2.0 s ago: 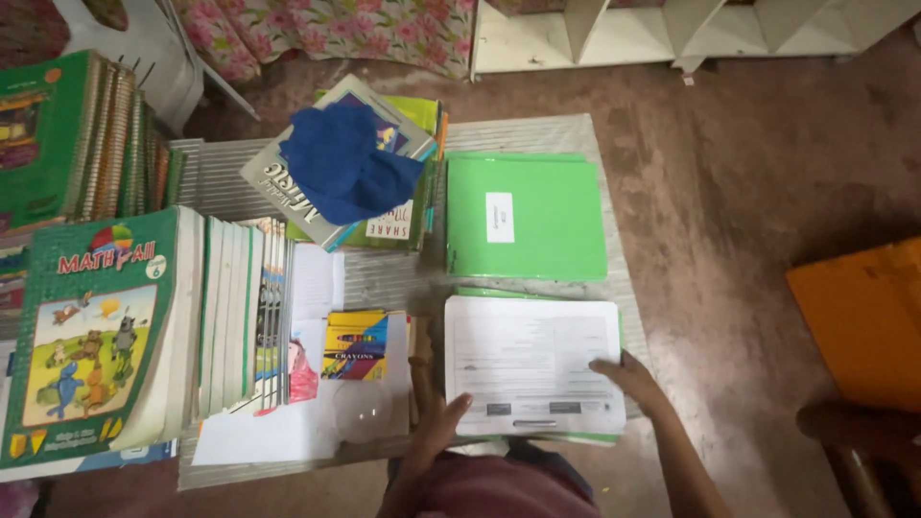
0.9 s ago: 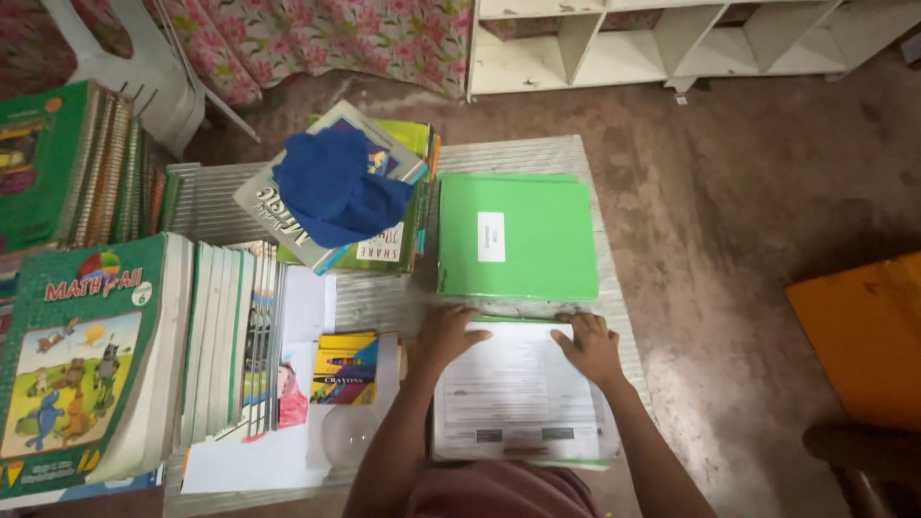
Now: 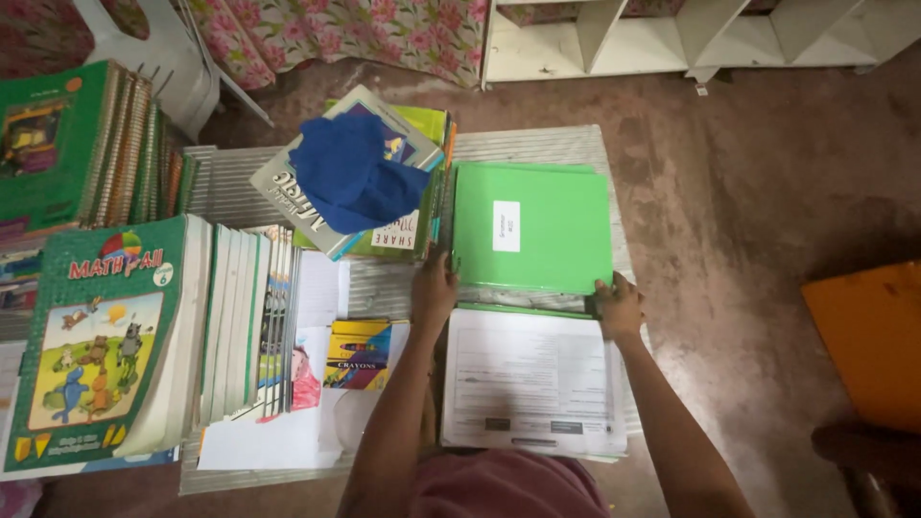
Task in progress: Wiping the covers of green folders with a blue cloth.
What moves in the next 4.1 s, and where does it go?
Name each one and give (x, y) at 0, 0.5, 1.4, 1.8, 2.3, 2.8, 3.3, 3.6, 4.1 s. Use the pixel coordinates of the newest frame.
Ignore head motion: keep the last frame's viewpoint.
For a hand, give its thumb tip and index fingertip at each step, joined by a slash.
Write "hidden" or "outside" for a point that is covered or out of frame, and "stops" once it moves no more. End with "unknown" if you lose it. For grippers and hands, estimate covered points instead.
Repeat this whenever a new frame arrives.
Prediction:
blue cloth: (354, 173) (404, 195) (612, 284) (613, 276) (708, 284) (541, 380) (584, 359) (565, 372) (548, 382)
green folder with white label: (531, 229) (531, 229) (533, 231) (537, 223) (552, 328) (563, 367) (546, 365) (555, 379) (554, 374)
left hand: (456, 273)/(449, 256) (430, 226)/(429, 220) (471, 268)/(457, 266) (488, 234)/(482, 234) (487, 371)/(466, 346) (471, 384)/(476, 382) (465, 367)/(490, 375) (498, 340)/(487, 356) (490, 388)/(484, 353)
right hand: (596, 281)/(611, 274) (579, 273)/(600, 248) (590, 284)/(611, 273) (594, 289)/(611, 278) (678, 312)/(706, 288) (530, 376)/(546, 333) (567, 342)/(593, 310) (549, 359)/(574, 328) (531, 373)/(550, 339)

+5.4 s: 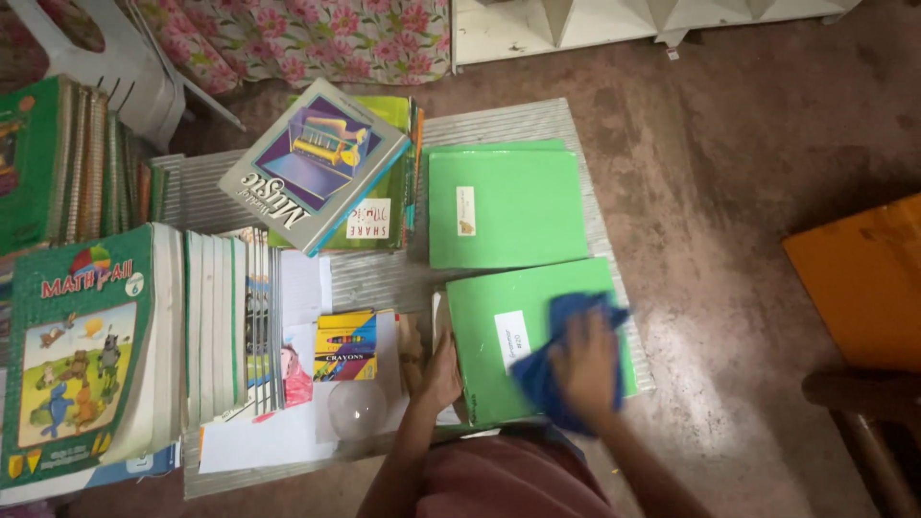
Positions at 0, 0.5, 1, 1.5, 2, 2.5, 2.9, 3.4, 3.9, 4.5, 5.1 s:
blue cloth: (570, 360) (545, 308) (505, 337) (593, 351) (715, 307) (734, 309) (536, 348) (582, 302) (558, 291) (505, 326) (479, 212)
green folder with white label: (538, 340) (536, 334) (542, 333) (536, 331) (619, 380) (539, 349) (532, 341) (530, 345) (532, 342) stops
left hand: (444, 329)/(473, 326) (440, 322)/(467, 318) (446, 318)/(470, 315) (482, 335)/(468, 312) (524, 372)/(524, 330) (489, 386)/(488, 358) (451, 357)/(440, 329) (433, 345)/(446, 340) (421, 333)/(442, 332) (433, 342)/(447, 344) (474, 362)/(450, 340)
right hand: (548, 347)/(569, 313) (529, 295)/(548, 264) (486, 336)/(483, 304) (598, 326)/(630, 305) (726, 322)/(723, 297) (762, 312)/(763, 279) (523, 361)/(532, 324) (556, 306)/(565, 271) (534, 294)/(547, 261) (474, 331)/(464, 316) (595, 311)/(608, 294)

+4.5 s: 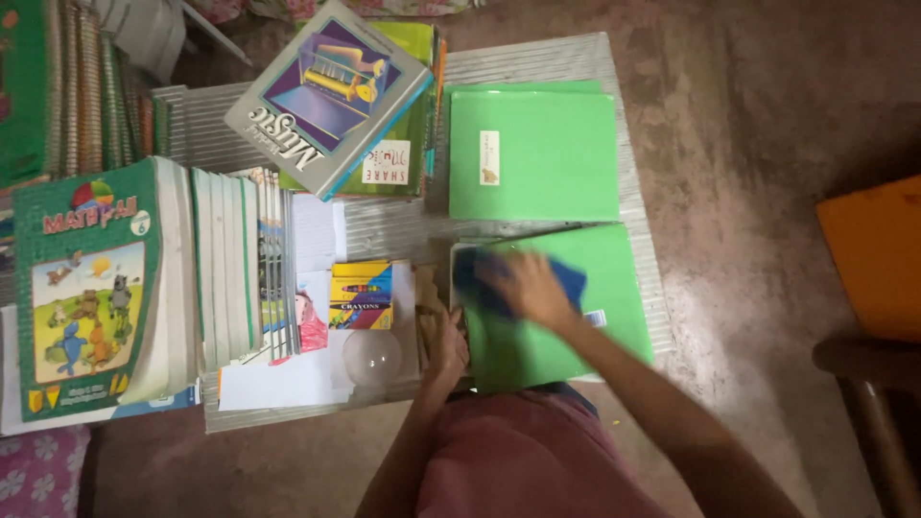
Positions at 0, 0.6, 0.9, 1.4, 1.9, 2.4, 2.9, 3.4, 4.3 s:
blue cloth: (521, 283) (499, 161) (499, 161) (499, 161) (499, 161) (499, 161) (500, 158) (621, 169) (624, 185)
green folder with white label: (554, 307) (553, 300) (633, 317) (565, 325) (540, 307) (541, 306) (539, 305) (530, 303) (530, 303)
left hand: (447, 297)/(460, 299) (489, 318)/(464, 295) (531, 349)/(528, 315) (465, 315)/(487, 295) (457, 292)/(457, 278) (508, 260)/(498, 228) (510, 249)/(489, 231) (451, 212)/(442, 205) (470, 165)/(453, 172)
right hand: (491, 287)/(481, 271) (615, 271)/(631, 254) (745, 291)/(728, 281) (641, 294)/(646, 278) (606, 288)/(631, 266) (567, 258)/(585, 231) (525, 204)/(524, 171) (604, 196)/(622, 182) (598, 212)/(620, 189)

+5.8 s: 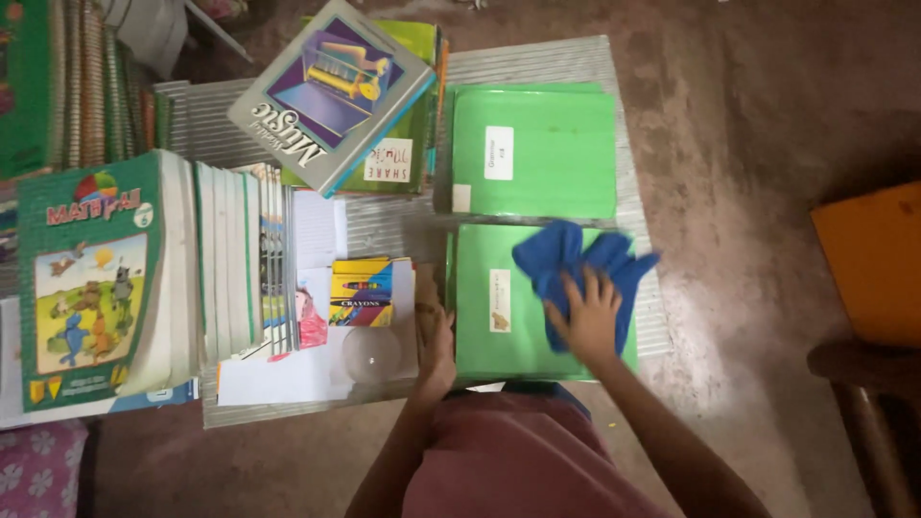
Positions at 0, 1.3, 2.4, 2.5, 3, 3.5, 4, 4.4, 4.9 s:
blue cloth: (583, 276) (534, 246) (591, 288) (587, 303) (583, 302) (616, 224) (577, 277) (690, 281) (382, 219)
green folder with picture label: (541, 302) (546, 302) (543, 301) (544, 304) (554, 284) (557, 332) (541, 322) stops
left hand: (434, 300)/(445, 305) (480, 319)/(453, 307) (474, 309)/(456, 304) (474, 307)/(454, 301) (460, 288)/(467, 286) (481, 333)/(480, 328) (469, 327)/(451, 315) (485, 316)/(455, 314) (495, 338)/(474, 318)
right hand: (543, 307)/(555, 280) (527, 271)/(527, 239) (576, 314)/(582, 281) (564, 333)/(559, 300) (578, 342)/(561, 323) (620, 273)/(623, 243) (529, 318)/(542, 278) (675, 275)/(706, 255) (618, 278)/(616, 254)

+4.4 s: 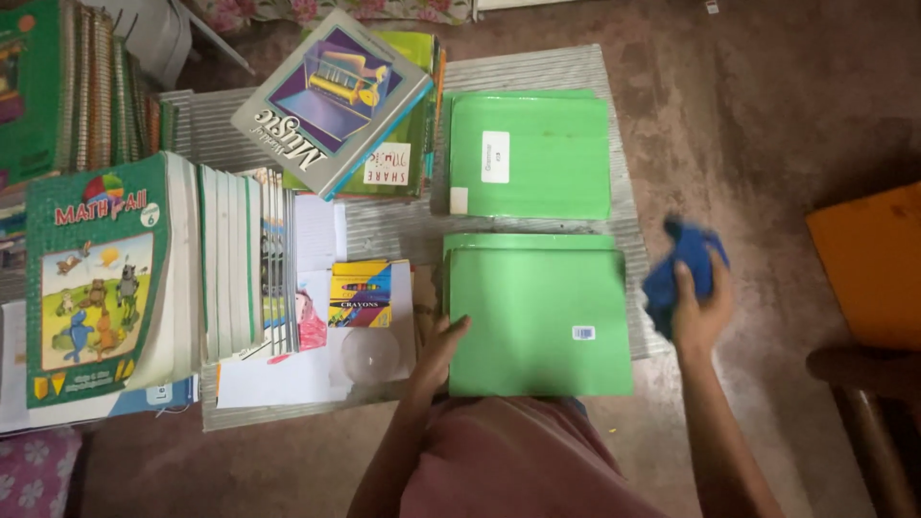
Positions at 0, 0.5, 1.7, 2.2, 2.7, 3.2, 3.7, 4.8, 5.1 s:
blue cloth: (682, 273) (378, 211) (378, 211) (378, 211) (378, 211) (378, 211) (378, 211) (449, 324) (526, 264)
green folder with picture label: (538, 321) (539, 313) (534, 308) (527, 295) (527, 301) (527, 301) hidden hidden hidden
green folder with two white labels: (530, 157) (530, 157) (530, 157) (530, 157) (530, 151) (535, 142) (530, 284) (524, 296) (517, 296)
left hand: (481, 310)/(452, 309) (491, 332)/(471, 313) (478, 250)/(485, 239) (482, 227)/(476, 227) (468, 191)/(445, 189) (460, 168)/(455, 170) (418, 286)/(411, 259) (444, 309)/(426, 270) (434, 309)/(422, 272)
right hand: (668, 268)/(698, 248) (612, 271)/(610, 247) (588, 282)/(627, 241) (578, 231)/(590, 226) (615, 193)/(614, 202) (624, 182)/(623, 168) (612, 348)/(636, 327) (453, 305)/(448, 262) (530, 248)/(559, 222)

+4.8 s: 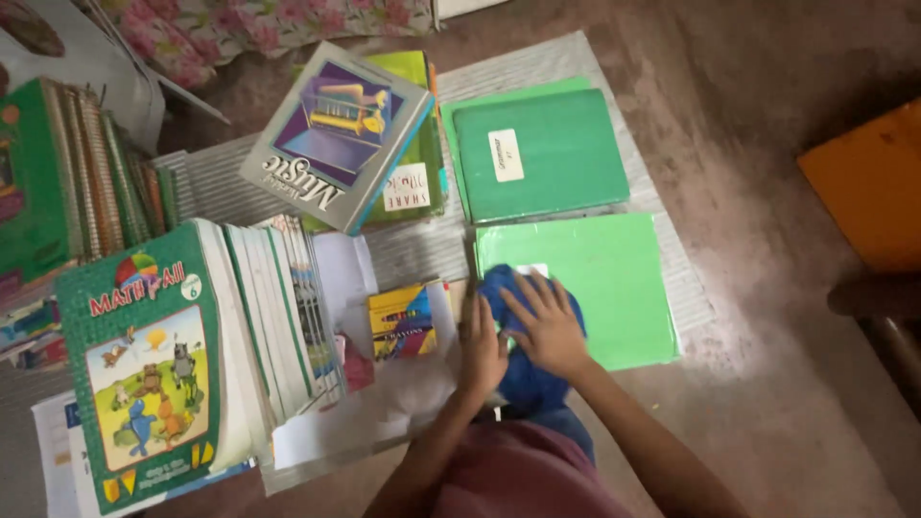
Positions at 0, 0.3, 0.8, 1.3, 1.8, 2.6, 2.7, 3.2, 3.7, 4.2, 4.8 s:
blue cloth: (530, 338) (588, 264) (645, 286) (608, 261) (574, 302) (542, 236) (595, 223) (540, 308) (659, 249) (567, 310) (679, 268)
right hand: (521, 319)/(509, 278) (578, 248)/(603, 217) (610, 279)/(629, 248) (579, 251)/(576, 217) (555, 294)/(545, 284) (525, 269)/(523, 236) (563, 248)/(573, 213) (522, 342)/(517, 303) (620, 267)/(638, 236) (545, 346)/(536, 310) (635, 293)/(648, 258)

